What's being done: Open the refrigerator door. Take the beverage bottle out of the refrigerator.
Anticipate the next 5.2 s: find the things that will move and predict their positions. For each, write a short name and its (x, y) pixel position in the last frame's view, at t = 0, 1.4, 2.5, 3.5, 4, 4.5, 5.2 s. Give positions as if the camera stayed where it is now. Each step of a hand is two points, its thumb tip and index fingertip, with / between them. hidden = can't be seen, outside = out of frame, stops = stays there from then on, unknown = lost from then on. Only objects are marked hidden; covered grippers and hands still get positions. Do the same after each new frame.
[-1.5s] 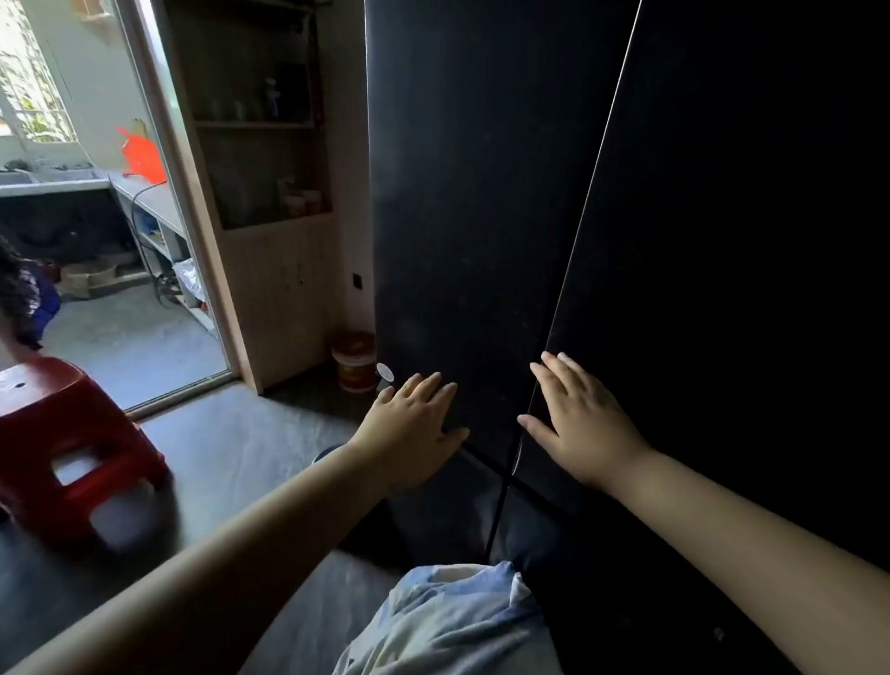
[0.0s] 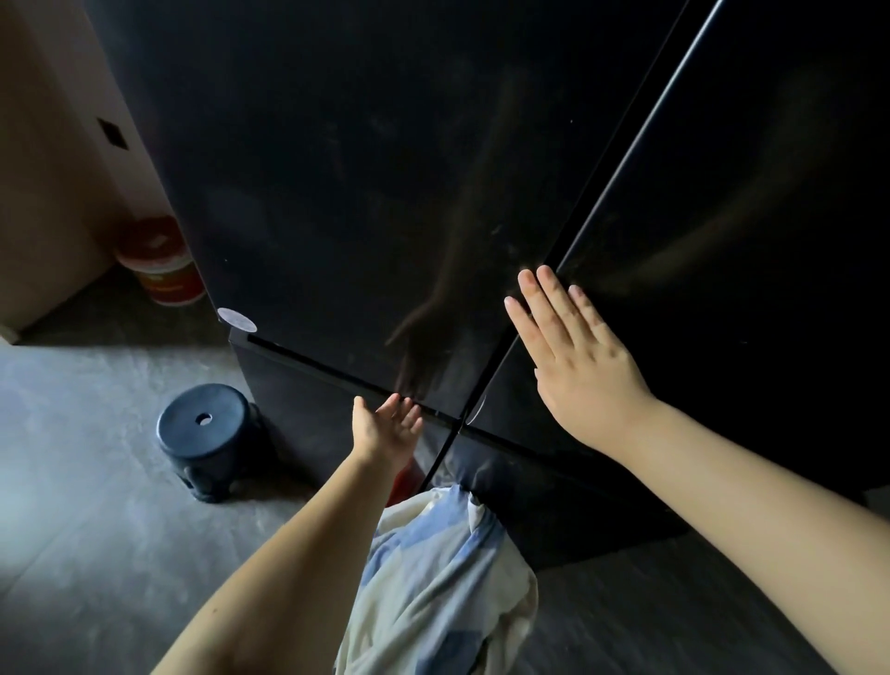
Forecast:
black refrigerator door: (382, 174) (395, 186) outside outside (33, 174) outside outside
left hand: (366, 395)/(402, 398) (348, 408)/(400, 398) (442, 309)/(457, 288) (397, 368)/(418, 350) (103, 505)/(166, 464) outside/(15, 528) outside
right hand: (547, 352)/(522, 284) (512, 383)/(491, 321) (467, 361)/(530, 290) (440, 429)/(500, 335) (295, 503)/(349, 405) (106, 645)/(78, 548) (75, 487)/outside

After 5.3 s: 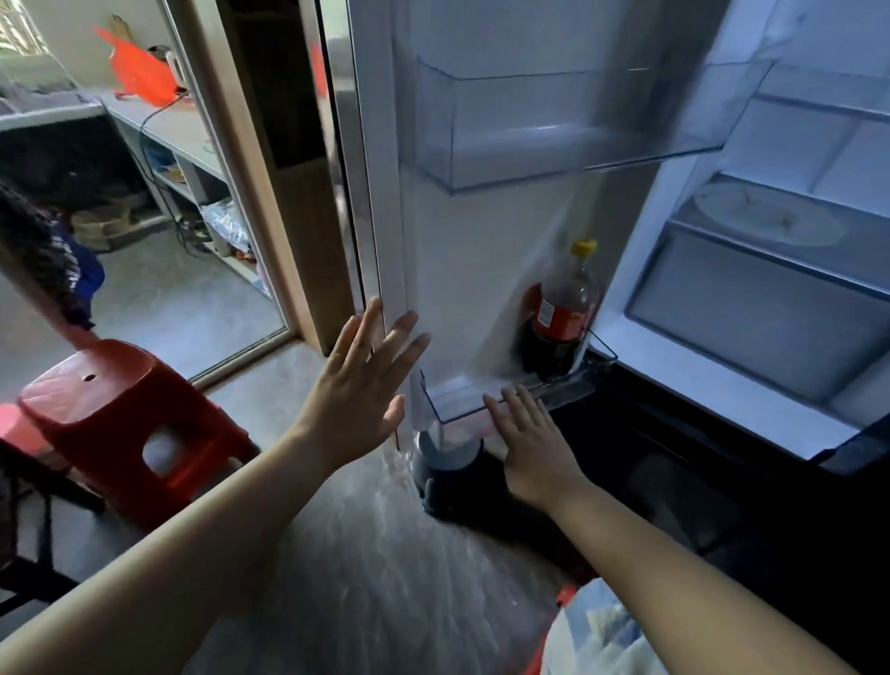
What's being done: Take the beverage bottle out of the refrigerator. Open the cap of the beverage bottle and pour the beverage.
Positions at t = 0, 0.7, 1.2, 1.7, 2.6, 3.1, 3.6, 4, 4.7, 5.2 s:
black refrigerator door: (501, 209) (485, 189) (490, 189) (489, 182) (500, 172) (500, 172) (500, 172) hidden hidden hidden
cola bottle with red label: (560, 317) (560, 317) (543, 322) (538, 320) (531, 315) (419, 347) (158, 425) outside outside outside
yellow bottle cap: (584, 248) (584, 248) (569, 249) (571, 240) (576, 221) (433, 244) (98, 304) outside hidden hidden
left hand: (402, 393)/(417, 331) (424, 394)/(419, 367) (418, 403)/(417, 374) (420, 412)/(418, 374) (570, 353)/(517, 278) (452, 384)/(383, 315) (140, 491)/outside outside unknown
right hand: (511, 445)/(490, 386) (455, 411)/(450, 352) (542, 271)/(554, 235) (530, 299)/(558, 228) (545, 298)/(576, 182) (427, 254)/(410, 202) outside outside unknown

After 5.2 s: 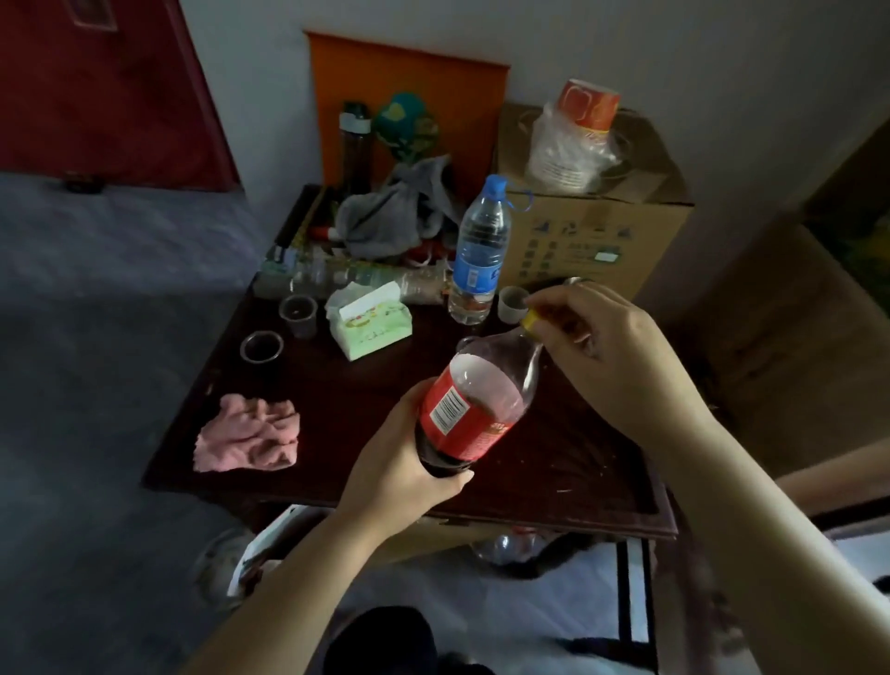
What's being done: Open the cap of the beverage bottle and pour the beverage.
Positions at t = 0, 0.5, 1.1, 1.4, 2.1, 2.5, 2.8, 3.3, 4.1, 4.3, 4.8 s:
cola bottle with red label: (477, 401) (448, 329) (474, 308) (475, 304) (475, 304) (477, 310) (474, 318) (481, 327) (476, 321) (476, 318) (470, 316)
yellow bottle cap: (534, 323) (497, 262) hidden hidden hidden hidden hidden (551, 275) (536, 262) (536, 257) (531, 256)
left hand: (476, 475)/(444, 380) (445, 392)/(422, 317) (467, 373)/(453, 294) (467, 373)/(455, 290) (463, 366)/(443, 294) (464, 373)/(445, 301) (452, 379)/(432, 307) (463, 390)/(445, 311) (464, 385)/(440, 310) (463, 382)/(439, 309) (459, 377)/(435, 307)
right hand: (535, 324)/(525, 302) (489, 246)/(498, 250) (506, 232)/(529, 240) (507, 229)/(521, 231) (516, 220)/(540, 240) (519, 227)/(526, 250) (514, 236)/(544, 259) (536, 268)/(533, 257) (537, 280)/(531, 243) (535, 268)/(534, 225) (536, 274)/(517, 223)

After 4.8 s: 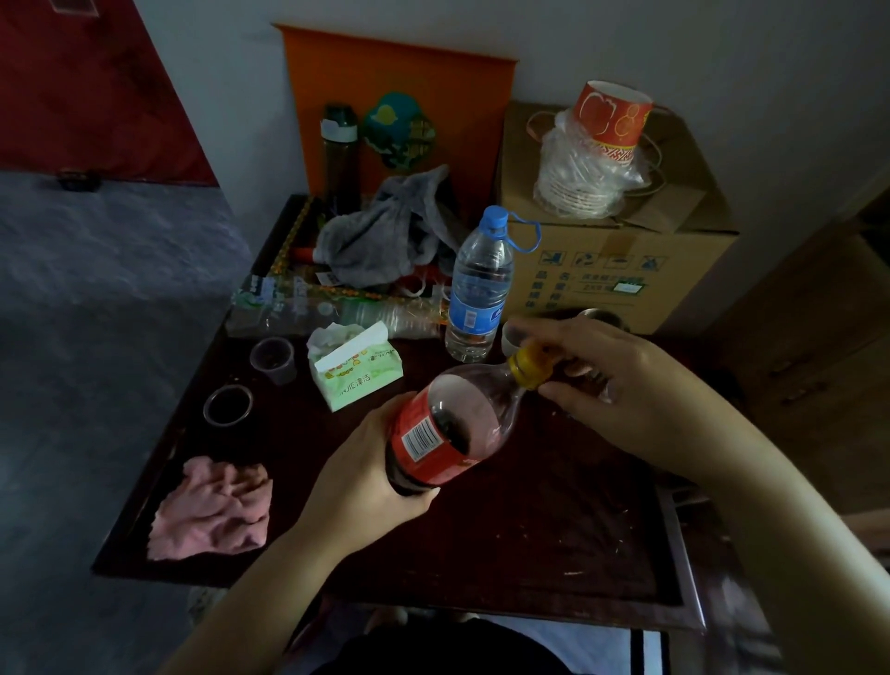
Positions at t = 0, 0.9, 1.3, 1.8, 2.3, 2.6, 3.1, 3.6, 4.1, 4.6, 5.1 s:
cola bottle with red label: (453, 425) (456, 421) (457, 422) (431, 423) (389, 407) (396, 396) stops
yellow bottle cap: (531, 363) (531, 361) (534, 364) (571, 350) (593, 400) (604, 412) (604, 428) (603, 437) stops
left hand: (442, 487)/(414, 393) (440, 487)/(415, 392) (443, 488)/(417, 392) (416, 489)/(396, 399) (368, 470)/(354, 383) (371, 457)/(366, 373) (366, 450)/(367, 365) (362, 452)/(366, 368) (358, 449)/(364, 364) (354, 451)/(362, 365) (352, 453)/(361, 365)
right hand: (537, 388)/(512, 316) (527, 376)/(516, 315) (529, 376)/(514, 345) (564, 371)/(546, 336) (585, 416)/(571, 384) (596, 429)/(586, 397) (594, 445)/(585, 412) (594, 453)/(584, 421) stops

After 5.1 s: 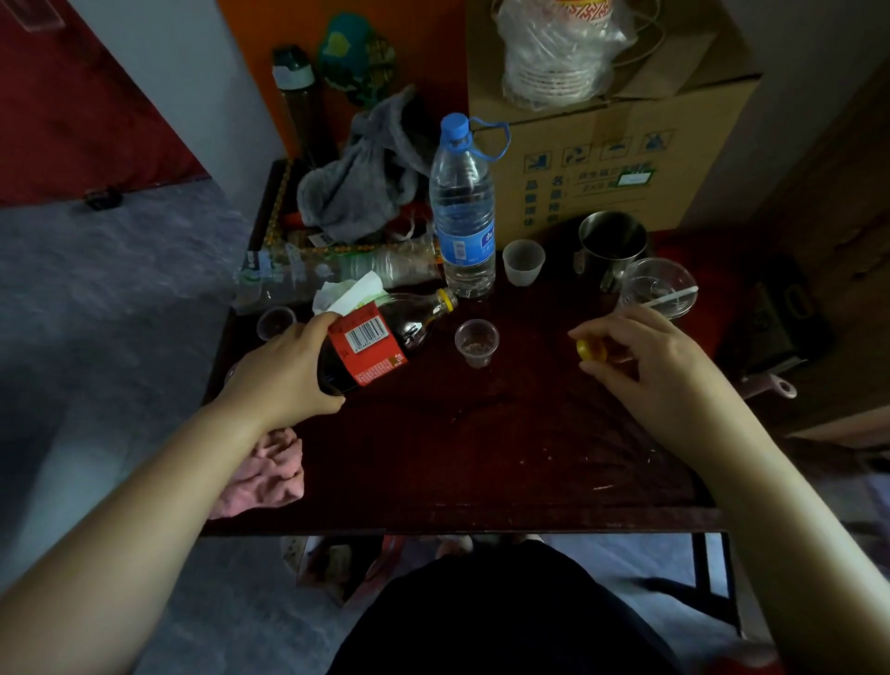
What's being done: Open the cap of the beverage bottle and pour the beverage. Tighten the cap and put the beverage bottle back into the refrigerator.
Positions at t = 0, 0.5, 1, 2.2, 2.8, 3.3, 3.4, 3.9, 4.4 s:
cola bottle with red label: (377, 340) (377, 341) (381, 341) (404, 352) (449, 361) (446, 367) stops
yellow bottle cap: (591, 349) (592, 353) (596, 355) (569, 324) (537, 292) (526, 309) stops
left hand: (347, 403)/(340, 316) (346, 404)/(340, 317) (349, 402)/(344, 314) (393, 415)/(369, 330) (439, 425)/(416, 339) (437, 431)/(414, 338) stops
right hand: (583, 367)/(569, 334) (584, 372)/(572, 340) (586, 373)/(574, 340) (561, 341)/(546, 309) (534, 310)/(517, 276) (528, 323)/(505, 286) (525, 326)/(505, 288) (542, 328)/(522, 267) (535, 322)/(531, 286)

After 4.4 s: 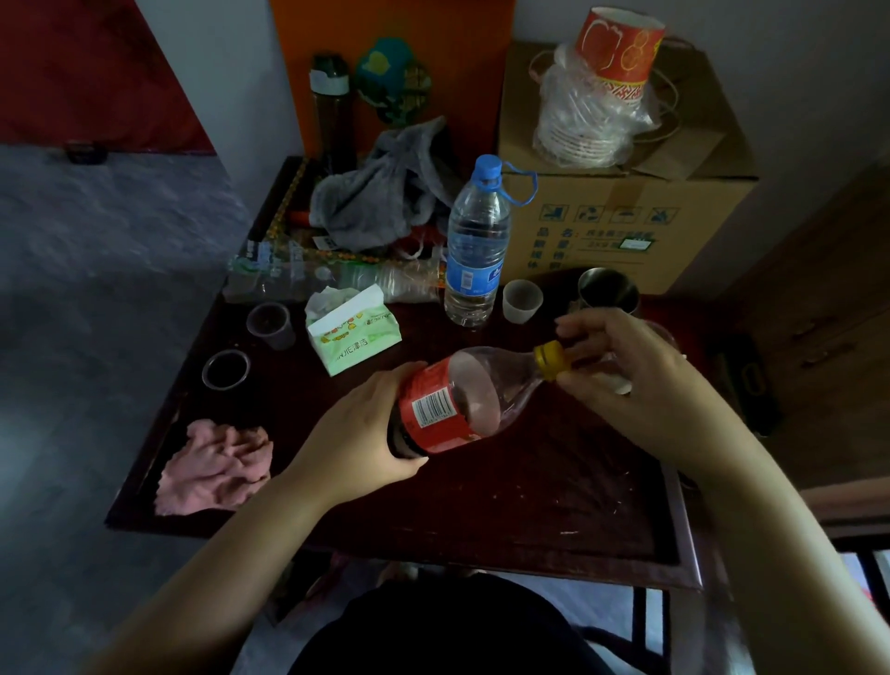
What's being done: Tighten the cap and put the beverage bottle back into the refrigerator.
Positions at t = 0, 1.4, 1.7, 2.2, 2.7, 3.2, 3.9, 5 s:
cola bottle with red label: (459, 401) (520, 433) (507, 432) (492, 420) (522, 360) (459, 407) outside hidden
yellow bottle cap: (552, 359) (630, 392) (610, 389) (582, 367) (609, 268) (578, 340) hidden hidden
left hand: (432, 459)/(424, 361) (483, 496)/(474, 386) (471, 494)/(457, 388) (470, 487)/(445, 389) (515, 452)/(488, 342) (430, 505)/(452, 376) outside unknown
right hand: (555, 369)/(554, 334) (630, 366)/(619, 355) (613, 350)/(612, 366) (579, 327)/(594, 354) (573, 358)/(624, 265) (493, 415)/(583, 346) unknown

